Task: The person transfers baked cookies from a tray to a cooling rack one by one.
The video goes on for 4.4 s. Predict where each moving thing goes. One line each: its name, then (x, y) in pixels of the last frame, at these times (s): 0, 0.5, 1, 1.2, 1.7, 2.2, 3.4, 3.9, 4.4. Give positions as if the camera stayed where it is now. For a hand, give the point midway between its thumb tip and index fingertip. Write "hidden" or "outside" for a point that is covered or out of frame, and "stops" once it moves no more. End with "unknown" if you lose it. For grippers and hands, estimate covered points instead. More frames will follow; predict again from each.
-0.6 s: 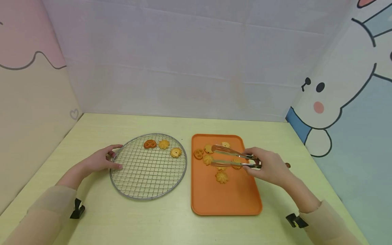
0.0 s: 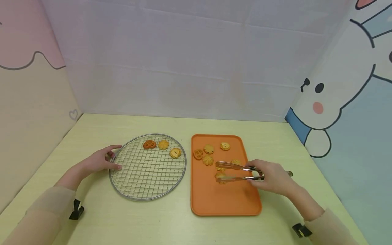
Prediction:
metal tongs: (251, 173) (251, 174) (250, 174) (250, 175) (250, 176) (251, 176) (238, 159) (224, 153) (212, 152)
golden ridged flower cookie: (220, 178) (220, 178) (220, 178) (220, 178) (220, 179) (221, 178) (207, 164) (192, 158) (183, 156)
right hand: (246, 174) (246, 176) (245, 175) (244, 176) (244, 176) (245, 176) (234, 161) (220, 154) (209, 153)

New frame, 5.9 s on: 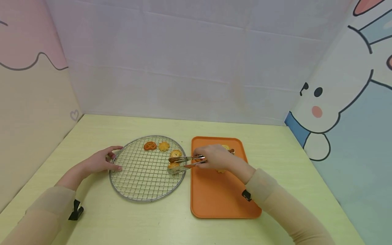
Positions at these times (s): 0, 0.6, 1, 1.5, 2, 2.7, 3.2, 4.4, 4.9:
metal tongs: (198, 161) (197, 161) (201, 159) (219, 153) (236, 152) (252, 162) (251, 169) (248, 172) (249, 172)
right hand: (193, 162) (194, 162) (198, 160) (215, 154) (232, 153) (248, 164) (246, 170) (244, 175) (244, 174)

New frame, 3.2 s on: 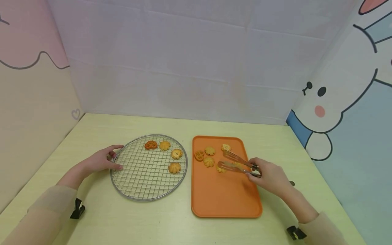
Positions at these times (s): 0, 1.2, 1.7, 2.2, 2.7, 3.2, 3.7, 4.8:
metal tongs: (252, 169) (249, 172) (250, 172) (251, 170) (249, 165) (246, 158) (237, 152) (204, 155)
yellow flower cookie: (222, 167) (220, 167) (220, 167) (219, 166) (219, 162) (213, 152) (204, 146) (171, 155)
right hand: (247, 170) (245, 175) (245, 174) (245, 172) (244, 168) (240, 160) (231, 152) (201, 158)

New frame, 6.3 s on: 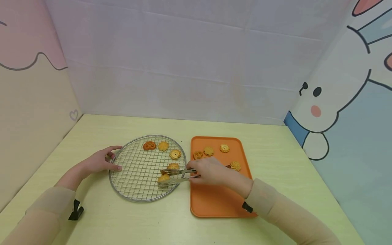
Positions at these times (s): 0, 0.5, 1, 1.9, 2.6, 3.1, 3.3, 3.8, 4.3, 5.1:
metal tongs: (190, 174) (192, 172) (201, 165) (230, 156) (252, 158) (261, 163) (263, 165) stops
right hand: (187, 175) (188, 173) (197, 166) (226, 158) (247, 159) (255, 164) (257, 166) stops

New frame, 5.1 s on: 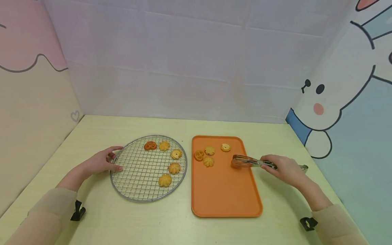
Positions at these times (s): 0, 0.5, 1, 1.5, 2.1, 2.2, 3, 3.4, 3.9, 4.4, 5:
metal tongs: (266, 164) (265, 162) (260, 156) (252, 149) (239, 146) (234, 146) (199, 156) (184, 168) (175, 178) stops
golden swirl cookie: (236, 162) (235, 161) (230, 154) (219, 147) (204, 145) (201, 146) (165, 161) (154, 176) (147, 188) stops
right hand: (260, 164) (260, 163) (256, 158) (248, 151) (235, 148) (231, 148) (196, 158) (182, 171) (172, 179) (169, 179) (169, 176)

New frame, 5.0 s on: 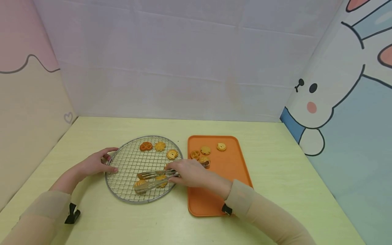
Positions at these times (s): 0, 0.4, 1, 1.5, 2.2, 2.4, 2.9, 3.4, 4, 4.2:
metal tongs: (170, 176) (171, 175) (182, 168) (201, 160) (223, 158) (226, 158) (230, 158) stops
right hand: (165, 176) (167, 175) (180, 168) (198, 162) (219, 160) (221, 160) (225, 160) stops

